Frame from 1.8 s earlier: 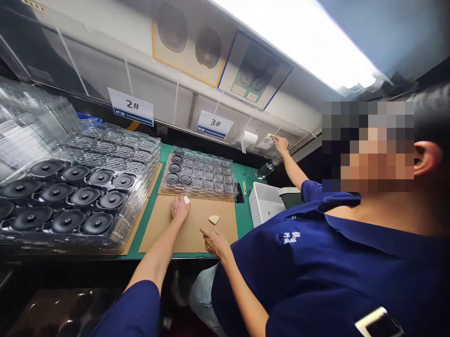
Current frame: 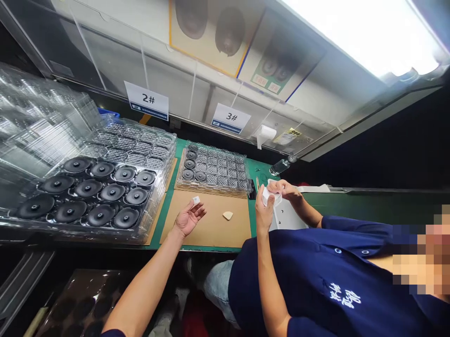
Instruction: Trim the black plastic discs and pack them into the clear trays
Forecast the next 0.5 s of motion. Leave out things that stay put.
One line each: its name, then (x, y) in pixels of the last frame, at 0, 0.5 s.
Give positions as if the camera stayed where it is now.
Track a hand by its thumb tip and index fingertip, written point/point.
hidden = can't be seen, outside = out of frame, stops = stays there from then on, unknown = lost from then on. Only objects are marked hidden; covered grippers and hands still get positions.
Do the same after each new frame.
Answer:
small white paper scrap: (196, 200) (206, 211)
left hand: (193, 200)/(198, 202) (203, 213)/(202, 208)
right hand: (251, 195)/(254, 183) (243, 223)/(228, 225)

